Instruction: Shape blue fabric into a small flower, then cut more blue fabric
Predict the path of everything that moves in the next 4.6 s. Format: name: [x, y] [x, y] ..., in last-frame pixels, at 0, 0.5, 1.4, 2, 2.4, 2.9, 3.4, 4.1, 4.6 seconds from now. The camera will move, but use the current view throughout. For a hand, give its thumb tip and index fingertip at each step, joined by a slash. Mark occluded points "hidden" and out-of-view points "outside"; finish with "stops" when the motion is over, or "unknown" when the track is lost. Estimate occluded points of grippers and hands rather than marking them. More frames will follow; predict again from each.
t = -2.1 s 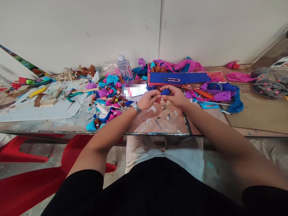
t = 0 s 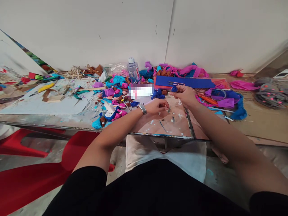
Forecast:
blue fabric sheet: [185, 82] [185, 82] [183, 83] [188, 58] [158, 73] [161, 108] [166, 108] [173, 120] [172, 120]
pink thread snips: [177, 84] [177, 84] [174, 84] [174, 92] [174, 100] [175, 117] [184, 93] [181, 96] [177, 103]
left hand: [168, 110]/[168, 109] [169, 115]/[169, 114] [168, 114]/[169, 114] [170, 109]/[169, 108] [166, 91]/[171, 103] [161, 95]/[163, 89] [167, 97]/[165, 92] [170, 106]/[170, 107] [168, 101]/[168, 105]
right hand: [168, 94]/[171, 92] [165, 93]/[171, 95] [172, 88]/[174, 79] [186, 65]/[189, 68] [169, 87]/[174, 82] [164, 119]/[165, 110] [173, 94]/[176, 97] [168, 102]/[173, 102] [169, 109]/[169, 102]

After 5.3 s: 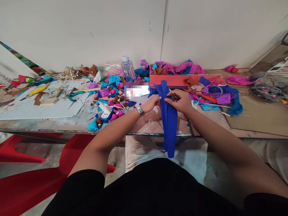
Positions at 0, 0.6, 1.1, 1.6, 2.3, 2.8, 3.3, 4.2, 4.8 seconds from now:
blue fabric sheet: [169, 117] [170, 115] [170, 114] [174, 98] [179, 85] [175, 95] [172, 94] stops
pink thread snips: [175, 97] hidden hidden [200, 77] [196, 89] [195, 95] [194, 118] [185, 133] [182, 136]
right hand: [165, 100]/[167, 97] [171, 92]/[176, 96] [169, 94]/[176, 97] [190, 77]/[191, 83] [199, 92]/[200, 90] [192, 99]/[194, 98] [193, 109]/[186, 114] [184, 128]/[178, 125] [182, 129]/[175, 127]

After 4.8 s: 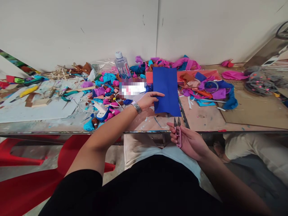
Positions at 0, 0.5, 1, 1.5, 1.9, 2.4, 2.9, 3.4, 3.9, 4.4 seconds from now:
pink thread snips: [178, 133] [175, 131] [175, 128] [176, 126] [176, 126] [176, 126] [176, 125] stops
right hand: [178, 126]/[171, 123] [174, 126]/[167, 126] [175, 119]/[168, 123] [175, 117]/[169, 122] stops

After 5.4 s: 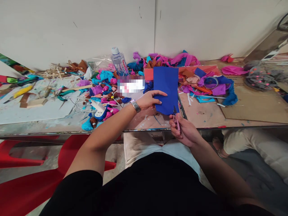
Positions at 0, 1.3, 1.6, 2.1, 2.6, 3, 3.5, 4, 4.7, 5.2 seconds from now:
right hand: [176, 112]/[171, 118] [176, 112]/[171, 118] [176, 111]/[169, 117] [175, 114]/[169, 118] [177, 114]/[168, 118] [175, 118]/[168, 121] [174, 120]/[167, 122] [173, 119]/[167, 122] stops

